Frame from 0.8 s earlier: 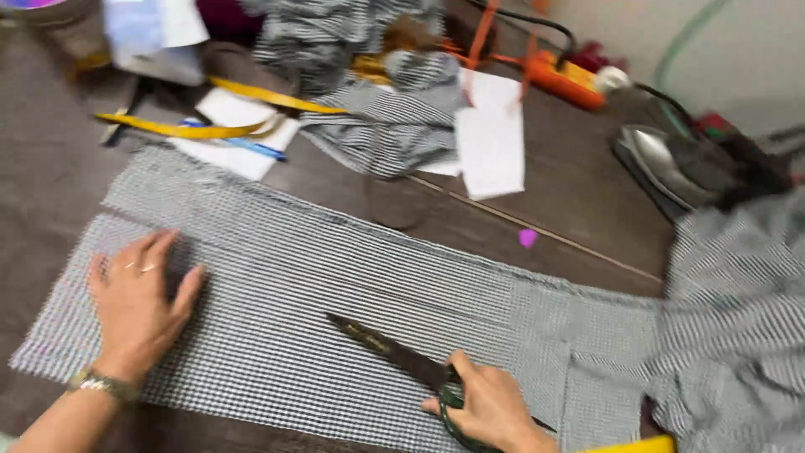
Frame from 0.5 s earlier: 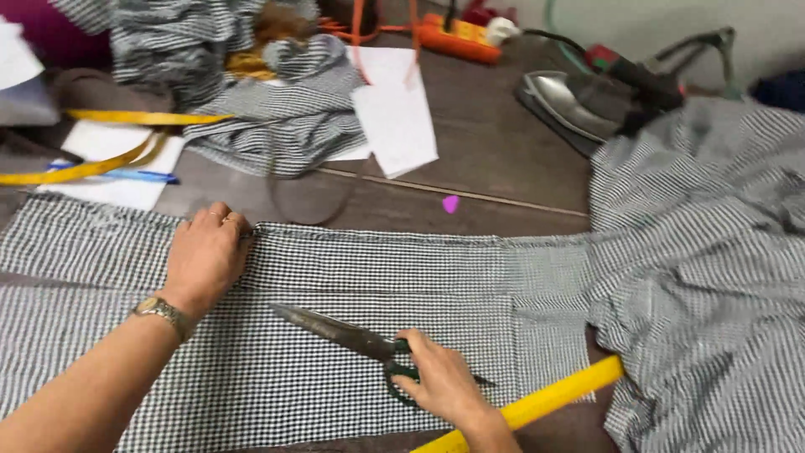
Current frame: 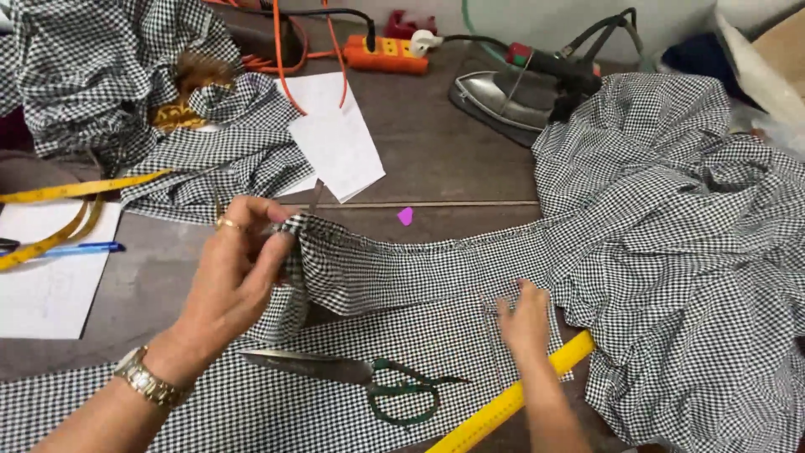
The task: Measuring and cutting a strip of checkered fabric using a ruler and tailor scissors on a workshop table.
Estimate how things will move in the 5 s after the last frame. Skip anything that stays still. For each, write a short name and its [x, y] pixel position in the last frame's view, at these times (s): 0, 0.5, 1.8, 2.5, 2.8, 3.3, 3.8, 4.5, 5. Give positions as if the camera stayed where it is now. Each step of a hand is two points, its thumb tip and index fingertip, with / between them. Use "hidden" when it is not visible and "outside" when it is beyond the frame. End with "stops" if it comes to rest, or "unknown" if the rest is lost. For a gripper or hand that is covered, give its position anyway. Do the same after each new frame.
green-handled tailor scissors: [358, 374] [358, 374] [358, 374] [368, 371] [369, 367] [336, 333] [271, 289] outside outside
checkered fabric offcut with frayed edge: [384, 271] [444, 217] outside [156, 45] stops
tangle of loose thread: hidden hidden [223, 300] [204, 293] [98, 271] outside outside hidden hidden
left hand: [287, 236]/[286, 219] [359, 294]/[329, 212] [158, 89]/[179, 82] [201, 293]/[191, 300] [111, 273]/[99, 283] outside outside unknown
right hand: [501, 300]/[516, 287] [364, 317]/[369, 307] [376, 289]/[371, 268] [388, 388]/[398, 359] [377, 385]/[399, 359] [373, 355]/[365, 321] [298, 310]/[281, 280] [84, 420]/outside [28, 432]/outside

